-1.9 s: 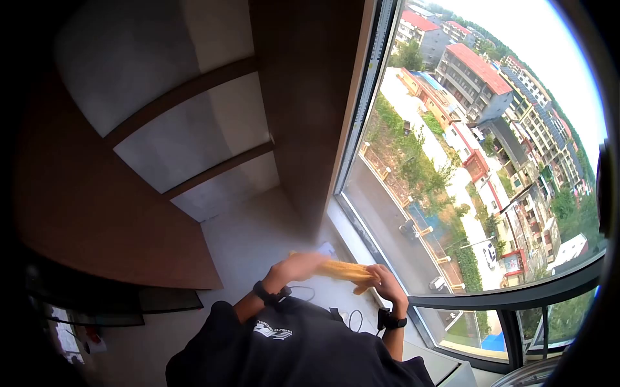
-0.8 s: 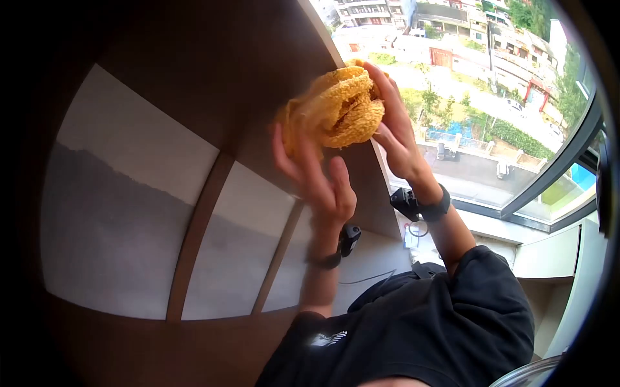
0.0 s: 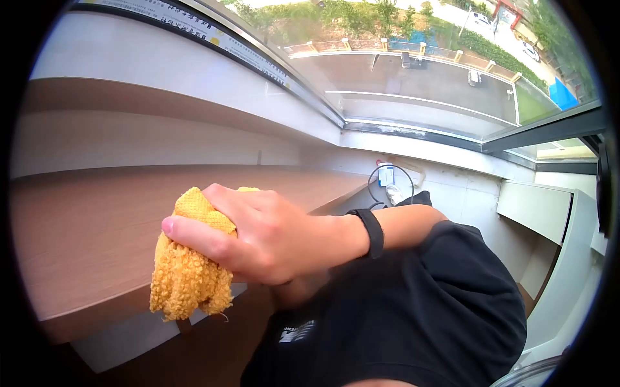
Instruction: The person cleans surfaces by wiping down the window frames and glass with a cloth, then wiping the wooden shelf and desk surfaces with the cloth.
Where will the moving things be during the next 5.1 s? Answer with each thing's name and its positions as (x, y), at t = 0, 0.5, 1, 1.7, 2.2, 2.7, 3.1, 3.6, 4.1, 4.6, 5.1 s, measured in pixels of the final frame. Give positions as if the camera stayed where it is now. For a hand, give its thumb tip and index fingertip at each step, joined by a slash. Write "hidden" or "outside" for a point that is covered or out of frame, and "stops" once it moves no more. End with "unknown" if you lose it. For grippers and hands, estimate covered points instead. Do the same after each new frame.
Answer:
yellow cleaning cloth: (194, 259) (271, 230) (270, 232) (301, 214) (312, 209) (316, 209) (315, 209) (307, 215) (99, 287) (305, 204) (199, 288)
left hand: (228, 222)/(175, 229) (264, 222)/(219, 230) (305, 239)/(260, 250) (328, 207)/(289, 211) (327, 199)/(299, 200) (331, 196)/(299, 201) unknown
right hand: (209, 265)/(164, 223) (297, 274)/(252, 209) (272, 255)/(244, 218) (314, 221)/(288, 193) (325, 217)/(298, 194) (328, 217)/(302, 196) (329, 218)/(302, 195) (327, 214)/(292, 197) (100, 262)/(61, 232) (305, 190)/(280, 183) (227, 282)/(141, 242)

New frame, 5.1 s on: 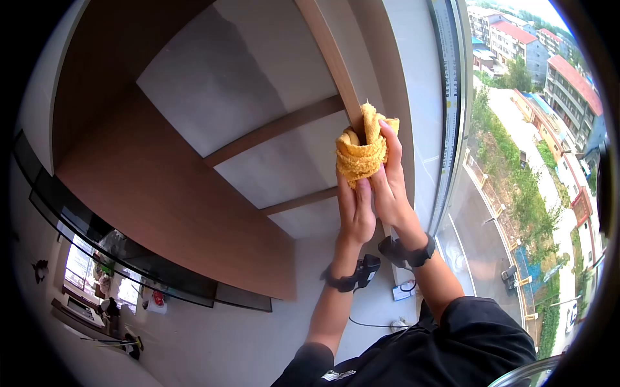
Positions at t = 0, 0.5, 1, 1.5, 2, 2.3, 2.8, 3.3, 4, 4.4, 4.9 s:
yellow cleaning cloth: (362, 151) (378, 200) (370, 158) (374, 184) (351, 107) (333, 74) (307, 33) outside (355, 101) (300, 9) (327, 63)
left hand: (361, 177)/(355, 147) (376, 215)/(374, 200) (377, 191)/(354, 160) (391, 210)/(385, 190) (374, 136)/(366, 105) (358, 94)/(355, 90) (335, 58)/(323, 61) outside (375, 135)/(361, 135) (335, 29)/(319, 19) (357, 90)/(345, 67)
right hand: (372, 163)/(379, 123) (381, 213)/(388, 191) (369, 165)/(369, 132) (373, 186)/(367, 169) (361, 120)/(345, 108) (342, 85)/(328, 75) (301, 47)/(290, 5) (290, 12)/(278, 4) (336, 102)/(324, 72) (289, 9)/outside (328, 59)/(316, 38)

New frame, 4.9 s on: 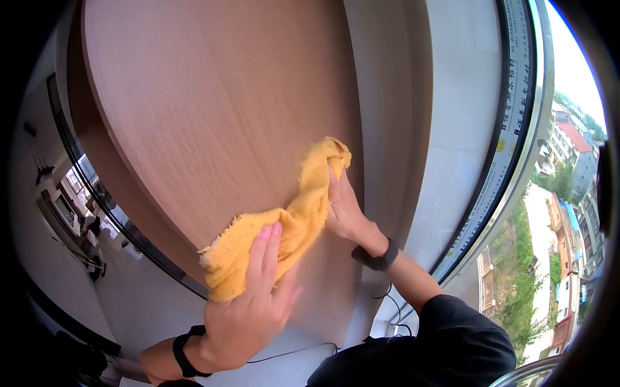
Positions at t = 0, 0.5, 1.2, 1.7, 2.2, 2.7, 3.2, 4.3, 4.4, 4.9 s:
yellow cleaning cloth: (293, 221) (297, 209) (322, 261) (320, 272) (301, 257) (306, 247) (295, 251) (336, 279) (328, 259) (334, 278)
left hand: (287, 289)/(291, 256) (293, 280)/(299, 242) (320, 313)/(321, 284) (324, 311)/(336, 296) (320, 305)/(297, 289) (304, 283)/(316, 270) (285, 285)/(306, 266) (324, 323)/(322, 314) (319, 302)/(317, 290) (323, 328)/(320, 312)
right hand: (316, 191)/(315, 156) (308, 167)/(306, 127) (333, 237)/(338, 219) (312, 259)/(321, 234) (302, 219)/(305, 191) (303, 247)/(307, 209) (326, 203)/(328, 171) (347, 256)/(343, 240) (341, 233)/(338, 212) (338, 257)/(339, 238)

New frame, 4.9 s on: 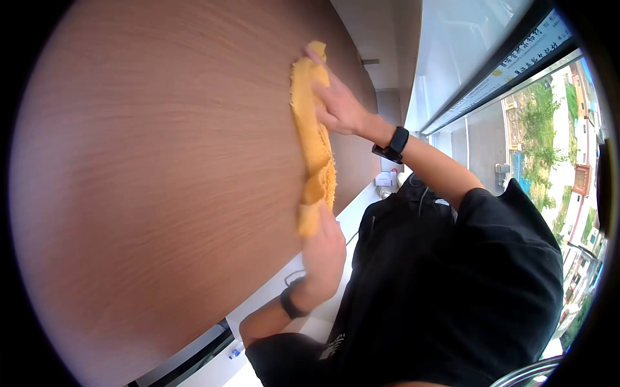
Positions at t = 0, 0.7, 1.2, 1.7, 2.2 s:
yellow cleaning cloth: (315, 145) (317, 143) (348, 124) (363, 172) (315, 230)
left hand: (331, 221)/(317, 202) (352, 236)/(339, 212) (365, 207)/(355, 188) (364, 232)/(361, 219) (334, 270)/(338, 261)
right hand: (308, 108)/(296, 77) (318, 151)/(306, 127) (346, 132)/(343, 115) (359, 177)/(357, 164) (314, 248)/(308, 223)

